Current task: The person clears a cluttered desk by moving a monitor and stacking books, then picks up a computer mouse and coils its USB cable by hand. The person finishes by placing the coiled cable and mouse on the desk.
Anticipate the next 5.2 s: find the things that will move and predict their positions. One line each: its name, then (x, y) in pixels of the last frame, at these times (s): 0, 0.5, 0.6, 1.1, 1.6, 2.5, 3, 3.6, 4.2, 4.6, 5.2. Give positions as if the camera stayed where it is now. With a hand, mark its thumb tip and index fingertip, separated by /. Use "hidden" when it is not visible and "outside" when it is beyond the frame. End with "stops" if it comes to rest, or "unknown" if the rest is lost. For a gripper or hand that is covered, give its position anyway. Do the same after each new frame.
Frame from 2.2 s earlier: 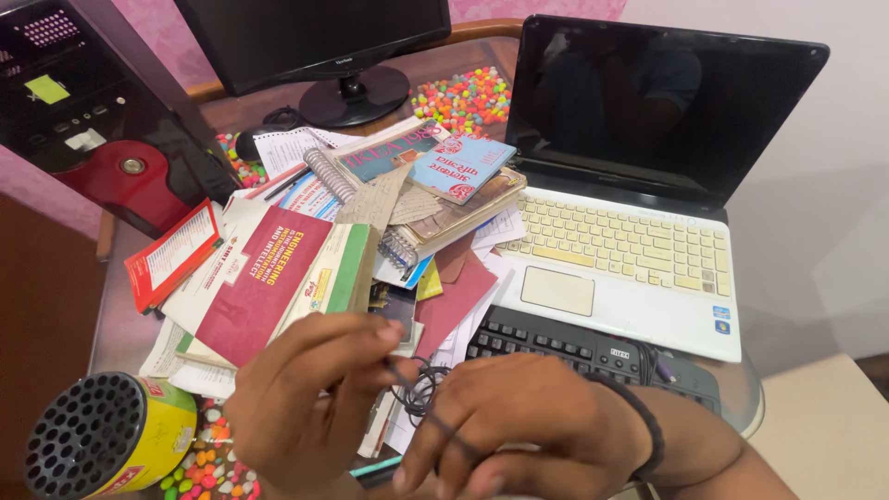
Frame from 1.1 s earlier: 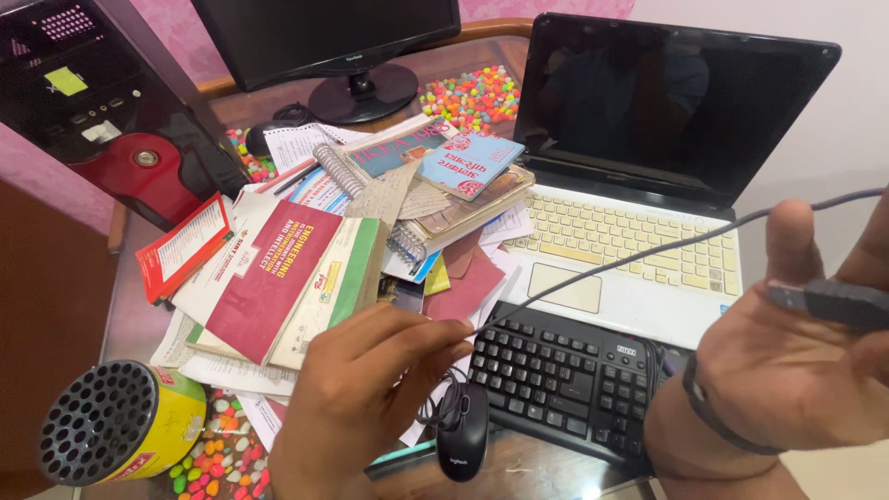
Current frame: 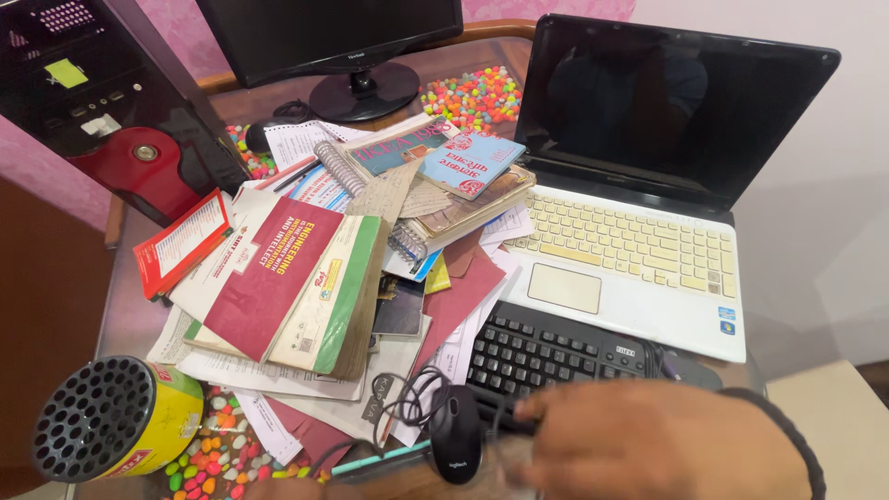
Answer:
black USB mouse cable: (479, 424) (478, 473) (490, 462) (520, 437) (507, 345) (461, 384) (508, 255) (484, 201) (448, 249) (439, 280) (444, 350)
left hand: (428, 485)/(412, 480) (464, 442)/(450, 418) (479, 428)/(476, 405) (491, 420)/(506, 357) (474, 401)/(484, 367) (414, 342)/(426, 328) (441, 291)/(459, 258) (439, 295)/(435, 278) (426, 301)/(417, 276) (418, 303)/(410, 289) (428, 338)/(420, 321)
right hand: (594, 499)/(533, 466) outside/(555, 492) (564, 489)/(541, 482) outside/(472, 463) (483, 406)/(479, 363) (497, 433)/(486, 425) (528, 258)/(494, 273) (472, 238)/(465, 225) (461, 287)/(441, 272) (449, 327)/(434, 306) (468, 401)/(454, 381)

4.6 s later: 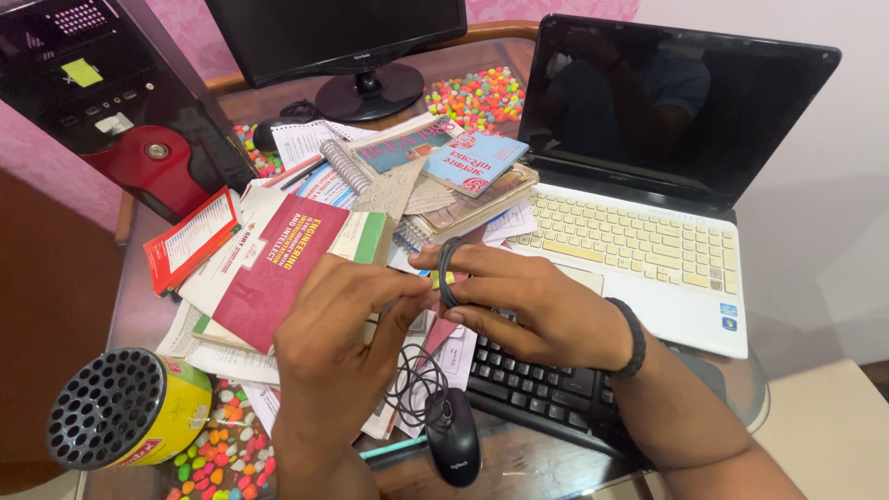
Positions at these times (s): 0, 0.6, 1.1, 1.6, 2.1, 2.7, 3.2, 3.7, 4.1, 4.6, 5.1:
black USB mouse cable: (446, 272) (451, 340) (473, 353) (525, 262) (543, 214) (471, 228) (431, 276) (451, 350) (481, 317) (472, 290) (479, 218)
left hand: (425, 294)/(417, 280) (435, 329)/(427, 311) (428, 310)/(440, 298) (446, 284)/(465, 263) (475, 334)/(493, 301) (431, 340)/(436, 296) (398, 310)/(401, 295) (417, 295)/(418, 284) (429, 291)/(453, 268) (454, 310)/(463, 294) (448, 337)/(446, 312)
right hand: (455, 319)/(440, 298) (474, 390)/(461, 371) (513, 406)/(491, 406) (543, 295)/(501, 298) (512, 258)/(503, 238) (456, 280)/(455, 258) (440, 333)/(435, 305) (472, 410)/(463, 397) (491, 387)/(473, 378) (451, 355)/(453, 333) (467, 269)/(468, 251)

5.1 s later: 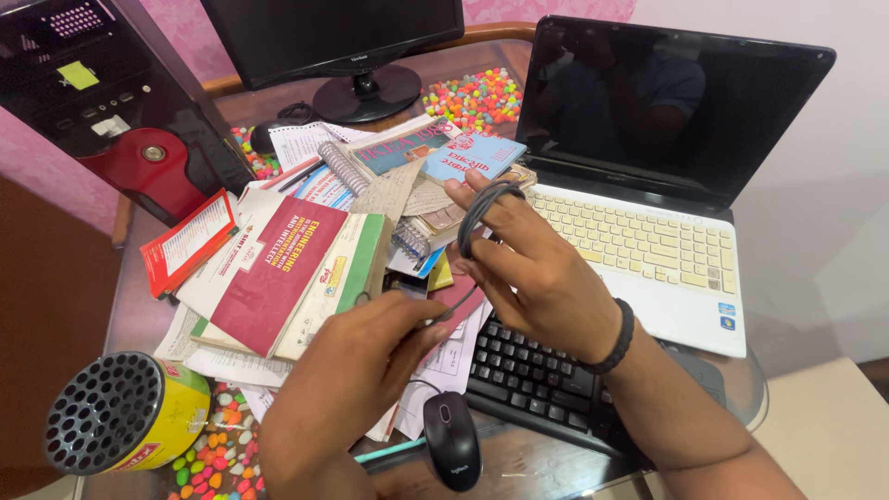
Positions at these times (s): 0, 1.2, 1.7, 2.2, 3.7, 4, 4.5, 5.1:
black USB mouse cable: (474, 218) (431, 310) (491, 287) (475, 239) (434, 316) (440, 335) (446, 325) (460, 309)
left hand: (443, 337)/(441, 313) (405, 290)/(395, 267) (435, 301)/(465, 274) (459, 326)/(454, 315) (403, 313)/(411, 290) (420, 317)/(418, 296) (402, 290)/(415, 284) (393, 280)/(422, 265)
right hand: (462, 270)/(462, 251) (450, 372)/(440, 352) (503, 345)/(481, 349) (454, 290)/(456, 270) (445, 359)/(431, 341) (454, 372)/(449, 358) (475, 362)/(474, 373) (497, 349)/(483, 367)

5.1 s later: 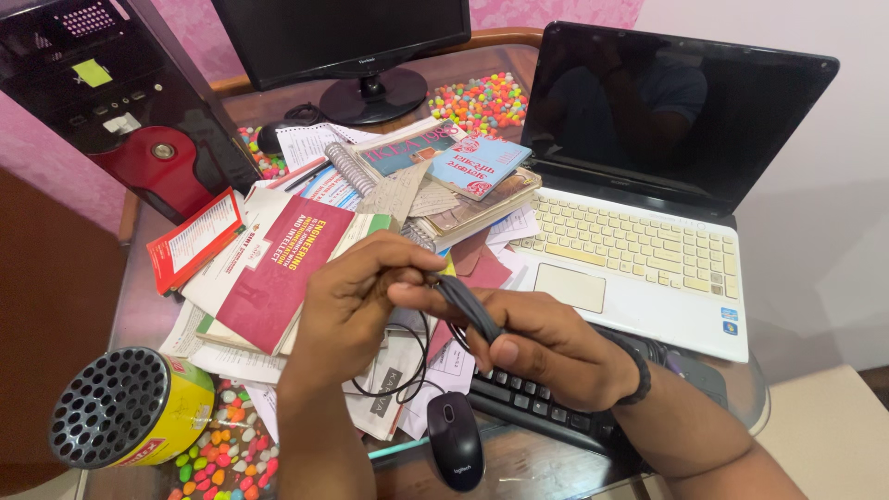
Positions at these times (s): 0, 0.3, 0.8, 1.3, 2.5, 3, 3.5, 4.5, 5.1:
black computer mouse: (456, 440) (456, 440) (456, 440) (456, 440) (456, 440) (456, 440) (456, 440) (458, 443) (476, 432)
black USB mouse cable: (469, 308) (489, 272) (474, 251) (460, 238) (437, 292) (441, 289) (442, 298) (474, 273) (464, 235)
left hand: (403, 279)/(432, 265) (437, 272)/(470, 256) (481, 341)/(483, 319) (452, 349)/(448, 332) (412, 303)/(416, 283) (415, 295)/(419, 275) (411, 276)/(420, 266) (465, 288)/(481, 266) (469, 327)/(463, 314)
right hand: (507, 347)/(491, 366) (517, 316)/(499, 335) (459, 299)/(464, 287) (454, 288)/(437, 242) (443, 347)/(439, 328) (443, 340)/(427, 312) (454, 349)/(439, 336) (461, 332)/(458, 306) (458, 286)/(450, 258)

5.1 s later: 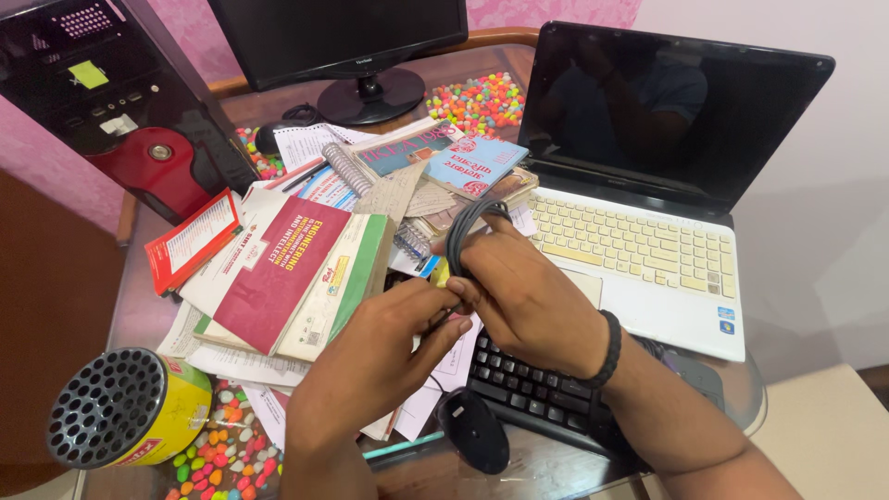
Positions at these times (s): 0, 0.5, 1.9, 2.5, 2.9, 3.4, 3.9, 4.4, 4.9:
black computer mouse: (474, 431) (426, 404) (406, 377) (428, 370) (412, 372) (449, 353) (462, 355) (455, 374) (433, 360)
black USB mouse cable: (461, 233) (453, 250) (437, 319) (461, 325) (460, 321) (470, 300) (481, 278) (475, 266) (462, 226)
left hand: (467, 325)/(461, 313) (436, 314)/(437, 293) (416, 325)/(413, 314) (427, 315)/(424, 299) (418, 295)/(421, 283) (399, 268)/(440, 255) (458, 311)/(468, 270) (486, 328)/(493, 292) (476, 346)/(464, 303)
right hand: (456, 284)/(448, 257) (453, 304)/(464, 295) (463, 345)/(437, 354) (492, 342)/(481, 368) (497, 346)/(486, 374) (514, 336)/(494, 363) (499, 338)/(483, 331) (456, 326)/(460, 303) (446, 277)/(456, 256)

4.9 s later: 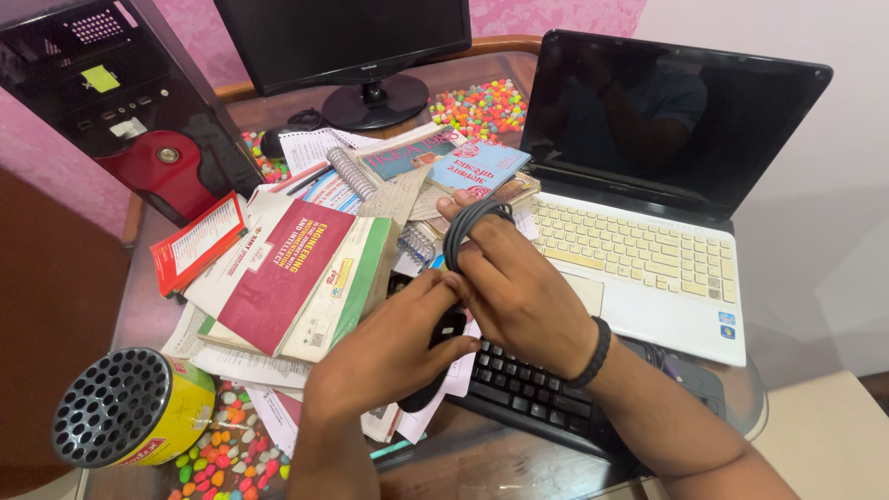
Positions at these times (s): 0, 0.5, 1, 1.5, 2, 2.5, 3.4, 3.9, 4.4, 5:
black computer mouse: (433, 361) (421, 320) (412, 338) (414, 342) (414, 349) (416, 338) (388, 336) (417, 386) (422, 392) (426, 391)
black USB mouse cable: (463, 229) (457, 234) (447, 309) (443, 285) (445, 293) (441, 310) (434, 290) (447, 336) stops
left hand: (476, 347)/(464, 306) (450, 338)/(446, 285) (434, 361)/(436, 306) (440, 347)/(438, 296) (443, 349)/(436, 297) (444, 340)/(432, 300) (417, 295)/(408, 278) (433, 346)/(425, 332) (436, 356)/(429, 338) (433, 352)/(430, 343)
right hand: (447, 279)/(456, 258) (448, 286)/(461, 277) (453, 361)/(456, 336) (447, 346)/(460, 321) (453, 347)/(446, 312) (448, 328)/(442, 299) (414, 278)/(415, 286) (436, 329)/(432, 333) (444, 333)/(437, 333) (445, 337)/(438, 326)

